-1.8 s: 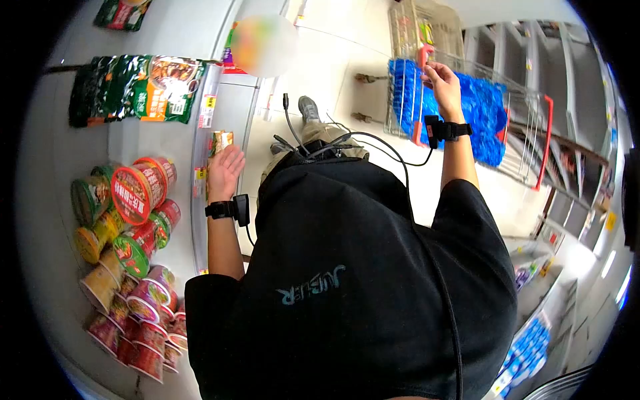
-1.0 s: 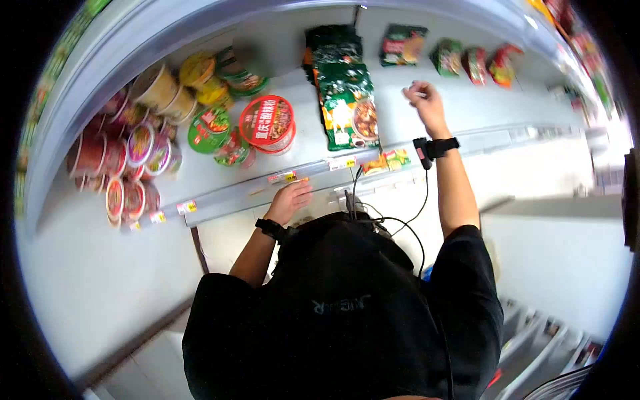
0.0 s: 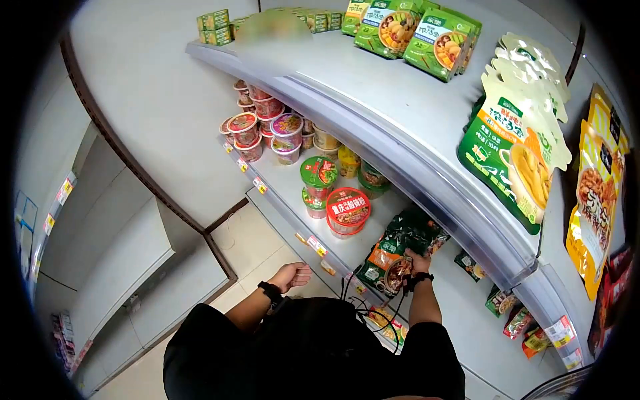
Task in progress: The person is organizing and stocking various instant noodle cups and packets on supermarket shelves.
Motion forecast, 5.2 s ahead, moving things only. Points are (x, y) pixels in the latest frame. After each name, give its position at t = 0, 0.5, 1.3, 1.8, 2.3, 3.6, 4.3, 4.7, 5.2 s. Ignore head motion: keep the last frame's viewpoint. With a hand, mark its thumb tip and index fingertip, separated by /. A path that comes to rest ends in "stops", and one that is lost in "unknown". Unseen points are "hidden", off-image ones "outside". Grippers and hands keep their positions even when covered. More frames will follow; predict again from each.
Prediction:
stack of green and orange sauce pouches: (392, 262) (413, 237) (398, 240) (391, 261) (393, 284) hidden hidden hidden hidden
left hand: (303, 262)/(309, 266) (307, 259)/(312, 263) (311, 263)/(316, 266) (359, 265)/(370, 241) (367, 275)/(386, 271) (502, 384)/(508, 382) (537, 370)/(537, 369) (541, 363)/(541, 361) (538, 358)/(538, 356)
right hand: (407, 248)/(418, 243) (425, 238)/(430, 243) (430, 240)/(440, 234) (425, 262)/(421, 267) (424, 290)/(422, 289) unknown

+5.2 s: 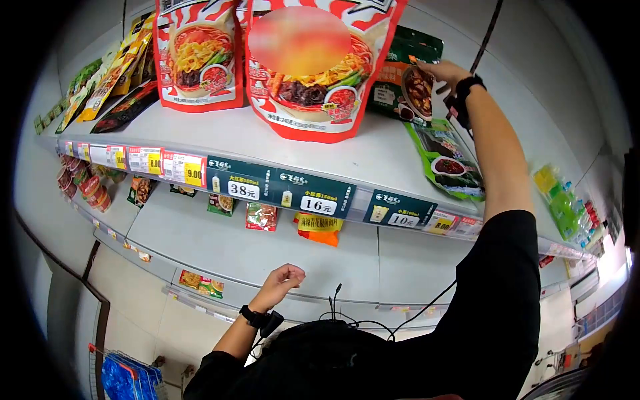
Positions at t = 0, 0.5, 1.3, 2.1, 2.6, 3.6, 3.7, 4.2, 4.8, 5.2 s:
stack of green and orange sauce pouches: (406, 78) (411, 92) stops
stack of green and orange sauce pouches: (141, 190) (141, 190) (141, 190) (141, 190) (141, 190) (141, 190) (141, 190) (141, 190) (146, 174) (149, 174)
light green flat packet: (447, 160) (451, 161) (494, 146) (239, 109) stops
left hand: (301, 275)/(303, 273) (310, 276)/(313, 276) (309, 287)/(312, 288) (246, 319)/(249, 316) (153, 315)/(157, 313) (79, 272)/(82, 272) (79, 269)/(82, 268) (70, 248)/(73, 248) (68, 251)/(71, 251) (73, 251)/(76, 251)
right hand: (416, 61)/(426, 72) (441, 137)/(451, 144) (509, 114)/(516, 118) (323, 308)/(318, 298) (189, 295)/(189, 289) (130, 220)/(132, 220) (131, 218)/(134, 217) (138, 194)/(143, 193) (150, 171)/(157, 174) (149, 169)/(158, 170)

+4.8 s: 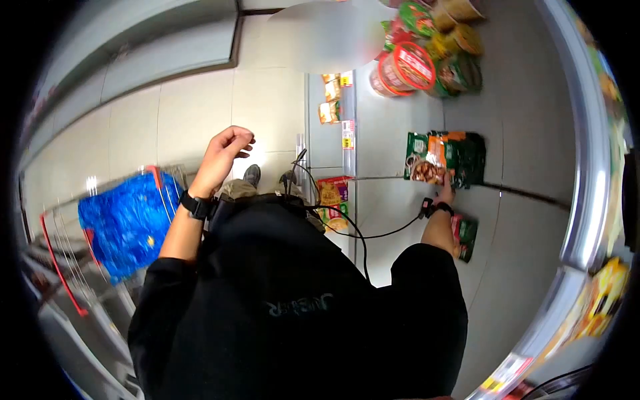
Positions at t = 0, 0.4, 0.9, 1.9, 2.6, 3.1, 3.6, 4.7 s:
stack of green and orange sauce pouches: (442, 158) (442, 157) (440, 155) (440, 240) (426, 274) (506, 309) (527, 254) (514, 262)
left hand: (247, 134)/(252, 135) (260, 144)/(264, 147) (265, 149)/(268, 154) (345, 152)/(344, 158) (381, 178)/(378, 181) (399, 231)/(395, 233) (409, 240)/(408, 241) (391, 231)/(390, 232)
right hand: (448, 170)/(443, 176) (449, 162)/(447, 168) (456, 159)/(449, 169) (451, 268)/(457, 269) (429, 313)/(430, 319) (527, 339)/(528, 338) (549, 266)/(546, 271) (524, 262)/(524, 270)

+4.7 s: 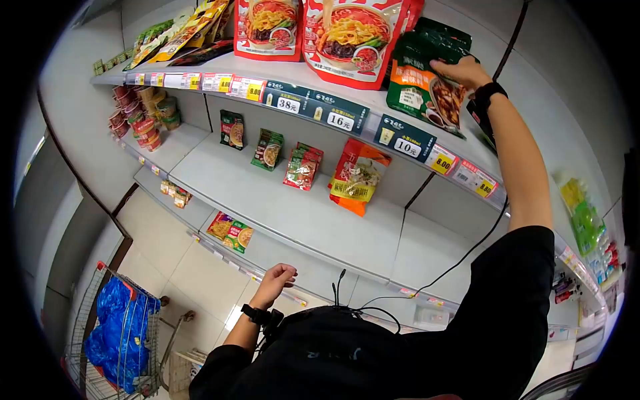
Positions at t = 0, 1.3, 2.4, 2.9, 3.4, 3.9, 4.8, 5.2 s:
stack of green and orange sauce pouches: (428, 80) (432, 77) (443, 84) (439, 80) (441, 79) (443, 75) (448, 65) (448, 67)
left hand: (292, 268)/(295, 269) (296, 263)/(298, 258) (438, 117)/(431, 69) (420, 106)/(433, 65) (420, 105)/(430, 64) (432, 97)/(432, 86) (449, 109)/(429, 100) (451, 108)/(436, 95)
right hand: (434, 62)/(455, 73) (448, 64)/(450, 65) (460, 58)/(464, 69) (448, 67)/(447, 73) (451, 60)/(447, 61) (461, 44)/(468, 46) (449, 81)/(462, 102) (455, 90)/(463, 102)

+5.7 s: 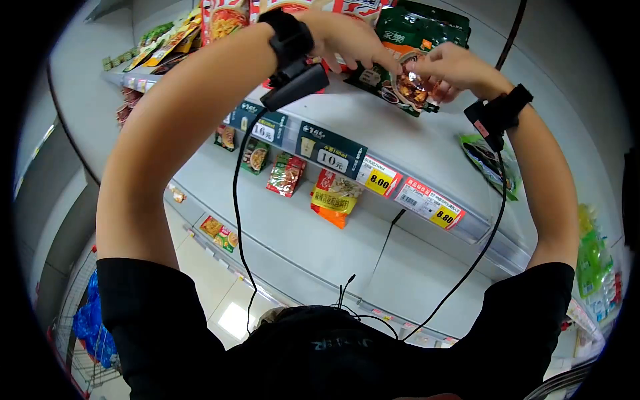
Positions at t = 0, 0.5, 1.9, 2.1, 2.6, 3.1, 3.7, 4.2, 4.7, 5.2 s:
stack of green and orange sauce pouches: (412, 55) (394, 61) (394, 61) (394, 61) (394, 61) (394, 61) (394, 61) hidden hidden hidden
dark green pouch with pink label: (225, 136) hidden (228, 130) (231, 130) (192, 137) (134, 172) (450, 47) (388, 60) (308, 16) (308, 16)
red and white rice noodle pouch: (294, 26) (294, 26) (294, 26) (294, 26) (294, 26) (294, 26) (294, 26) (294, 26) (263, 23) (276, 18)
left hand: (399, 74)/(383, 61) (111, 195)/(123, 170) (115, 204)/(117, 205) (116, 202)/(118, 202) (117, 178)/(119, 180) (134, 191)/(137, 192) (176, 222)/(180, 222) (184, 228)/(188, 229) (175, 214)/(180, 214) (162, 206)/(166, 207)
right hand: (410, 66)/(427, 79) (237, 219)/(259, 217) (226, 136)/(228, 137) (226, 130)/(230, 131) (192, 136)/(192, 133) (127, 201)/(130, 188) (491, 23)/(491, 15) (376, 98)/(411, 73) (233, 84)/(241, 69) (242, 71)/(254, 58)

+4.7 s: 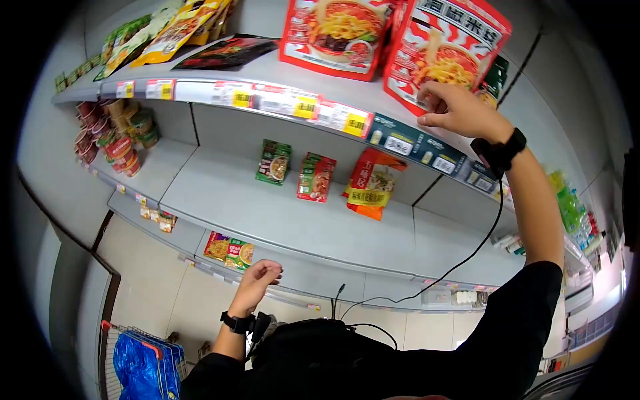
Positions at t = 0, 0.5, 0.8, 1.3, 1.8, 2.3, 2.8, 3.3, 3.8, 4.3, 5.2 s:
red and green seasoning packets: (316, 177) (316, 177) (316, 177) (316, 177) (316, 177) (316, 177) (316, 177) (316, 177) (316, 177) (311, 176) (267, 162)
small green seasoning packets: (273, 162) (273, 162) (273, 162) (273, 162) (273, 162) (273, 162) (273, 162) (273, 162) (273, 162) (273, 162) (264, 144)
red and white rice noodle pouch: (445, 55) (429, 42) (434, 29) (434, 29) (434, 29) (434, 29) (434, 29) (434, 29) (434, 29) hidden hidden
red and white rice noodle pouch: (335, 30) (335, 30) (335, 30) (324, 16) (329, 20) (333, 12) (290, 6) hidden hidden hidden hidden
left hand: (276, 268)/(279, 265) (241, 262)/(245, 261) (237, 260)/(241, 259) (219, 260)/(224, 258) (218, 252)/(223, 251) (207, 251)/(211, 249) (210, 244)/(214, 243) (219, 249)/(224, 247) (236, 248)/(239, 249) (229, 272)/(231, 273) (225, 300)/(226, 299)
right hand: (426, 118)/(431, 102) (399, 93)/(408, 81) (327, 43)/(301, 20) (338, 63)/(321, 54) (319, 60)/(325, 56) (306, 59)/(330, 51) (272, 51)/(283, 34) (318, 216)/(322, 204) (339, 201)/(344, 201) (309, 175)/(312, 178) (270, 157)/(272, 160)

